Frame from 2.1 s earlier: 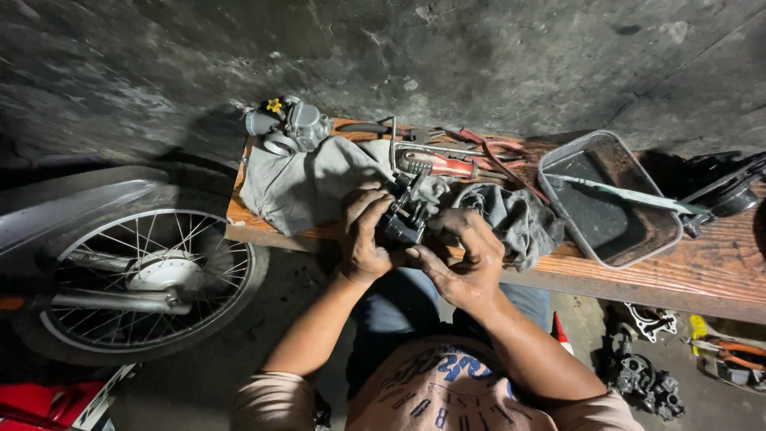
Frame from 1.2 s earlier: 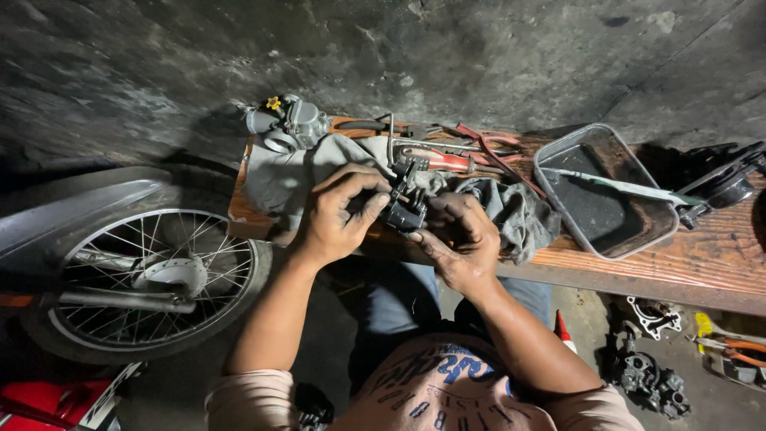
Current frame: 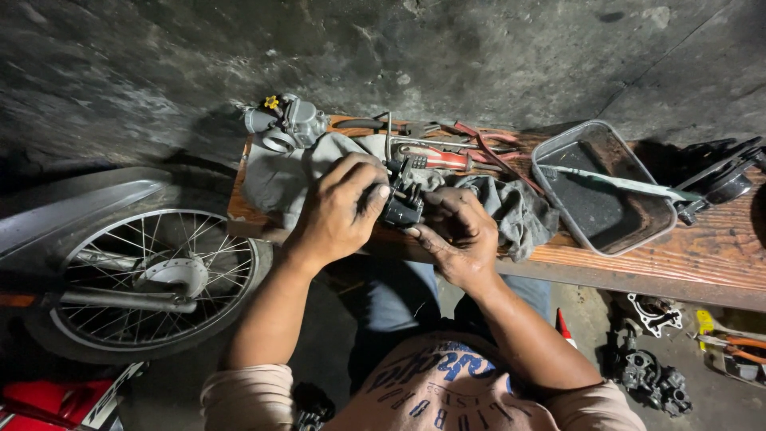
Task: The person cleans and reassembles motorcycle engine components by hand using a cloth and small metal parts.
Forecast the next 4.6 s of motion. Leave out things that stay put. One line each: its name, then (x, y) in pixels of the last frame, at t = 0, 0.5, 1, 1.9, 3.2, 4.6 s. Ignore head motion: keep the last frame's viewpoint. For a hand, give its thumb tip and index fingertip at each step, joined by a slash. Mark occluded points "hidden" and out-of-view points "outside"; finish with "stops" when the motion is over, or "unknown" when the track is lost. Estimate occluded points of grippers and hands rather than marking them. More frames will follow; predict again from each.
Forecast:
black brake caliper with metal bracket: (403, 201) (401, 201) (411, 194) (430, 195) stops
dark gray greasy rag: (515, 213) (515, 213) (515, 213) (494, 211) (490, 205) (525, 209)
left hand: (387, 185)/(388, 186) (382, 182)/(383, 188) (413, 222)/(404, 174) (445, 210)/(429, 168) (448, 217)/(438, 173) (447, 217)/(435, 173)
right hand: (410, 223)/(430, 195) (409, 224)/(428, 197) (419, 217)/(436, 192) (515, 202)/(522, 198) (498, 195)/(503, 196) (467, 194)/(462, 197)

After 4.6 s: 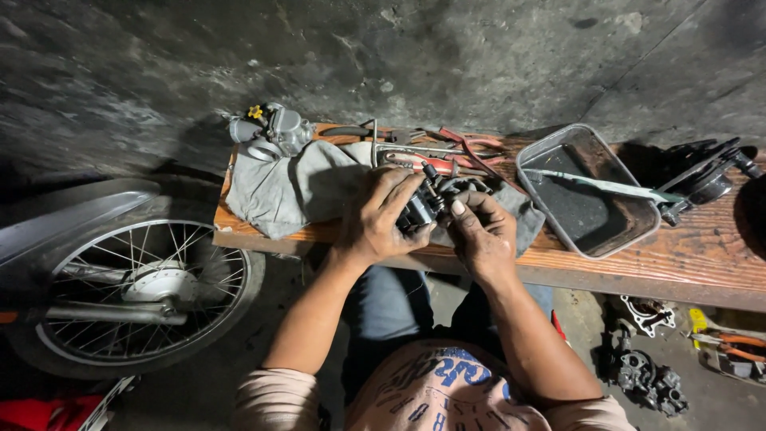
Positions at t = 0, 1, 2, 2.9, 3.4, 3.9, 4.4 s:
black brake caliper with metal bracket: (421, 202) (425, 197) (416, 196) (412, 186) stops
left hand: (435, 223)/(422, 180) (439, 217)/(428, 175) (434, 215)/(419, 169) (423, 202)/(413, 156) stops
right hand: (455, 200)/(450, 203) (455, 197)/(455, 197) (449, 209)/(453, 198) (444, 210)/(448, 187) (431, 217)/(437, 192) (426, 220)/(437, 192) (423, 226)/(435, 195)

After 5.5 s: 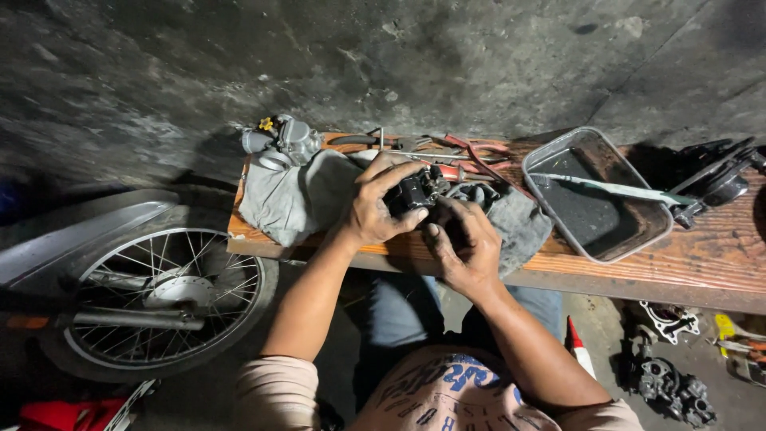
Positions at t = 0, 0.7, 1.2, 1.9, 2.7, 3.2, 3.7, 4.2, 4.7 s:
left hand: (427, 213)/(423, 166) (431, 217)/(425, 168) (433, 224)/(432, 176) (429, 224)/(434, 178) (432, 221)/(439, 177) (431, 222)/(437, 178) (431, 224)/(436, 177) (402, 213)/(402, 164) (388, 199)/(383, 162)
right hand: (435, 225)/(442, 198) (441, 218)/(442, 206) (446, 211)/(446, 216) (446, 214)/(443, 215) (450, 217)/(451, 217) (451, 216)/(451, 214) (454, 219)/(453, 215) (454, 215)/(459, 212) (436, 218)/(442, 195)

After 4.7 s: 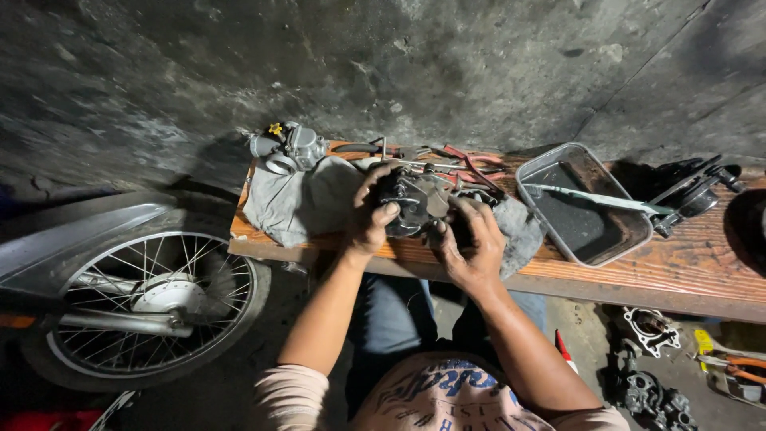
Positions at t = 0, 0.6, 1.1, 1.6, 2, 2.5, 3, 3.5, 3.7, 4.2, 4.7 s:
black brake caliper with metal bracket: (410, 200) (405, 196) (400, 194) (402, 194) (405, 193) (405, 193) (406, 193) (403, 193) (403, 194) (402, 191) (400, 188)
left hand: (397, 204)/(392, 169) (378, 191)/(392, 184) (359, 182)/(375, 179) (363, 188)/(375, 186) (367, 184)/(377, 179) (378, 188)/(388, 180) (377, 188)/(383, 180) (374, 192)/(382, 182) (375, 191)/(381, 179) (374, 186)/(382, 173) (364, 180)/(385, 183)
right hand: (444, 221)/(450, 199) (430, 230)/(431, 207) (427, 235)/(439, 200) (426, 232)/(431, 212) (429, 223)/(431, 222) (435, 221)/(439, 226) (439, 223)/(436, 223) (435, 223)/(431, 221) (436, 223)/(435, 223) (429, 211)/(428, 207) (401, 221)/(432, 177)

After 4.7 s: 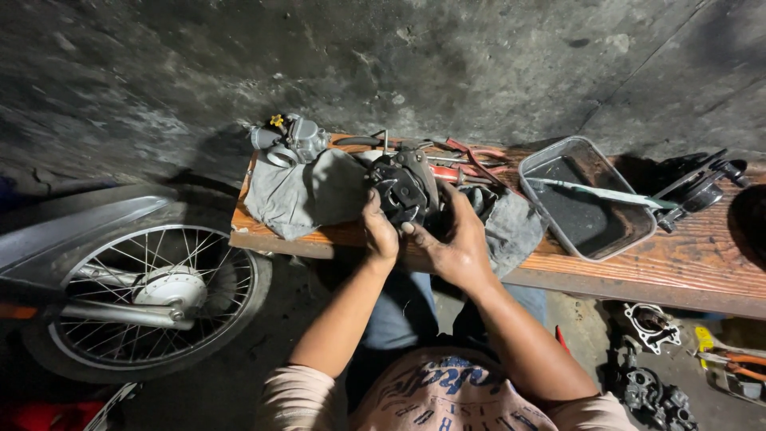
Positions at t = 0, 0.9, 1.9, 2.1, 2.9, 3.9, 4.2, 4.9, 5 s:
black brake caliper with metal bracket: (403, 189) (398, 192) (270, 188) (267, 199) (270, 191) (279, 200) stops
dark gray greasy rag: (509, 225) (509, 225) (509, 225) (509, 225) (509, 225) (513, 225) (523, 228) (531, 226) (531, 226)
left hand: (366, 180)/(388, 184) (369, 185)/(371, 184) (226, 184)/(216, 188) (225, 192)/(222, 194) (235, 166)/(237, 175) (463, 229)/(464, 206) (474, 241)/(479, 218) (471, 234)/(486, 225) (473, 235)/(484, 227)
right hand: (405, 225)/(436, 180) (411, 230)/(435, 185) (373, 244)/(382, 209) (342, 252)/(344, 216) (346, 248)/(348, 220) (482, 256)/(493, 237) (491, 257)/(503, 234) (496, 248)/(506, 231) (495, 250)/(506, 232)

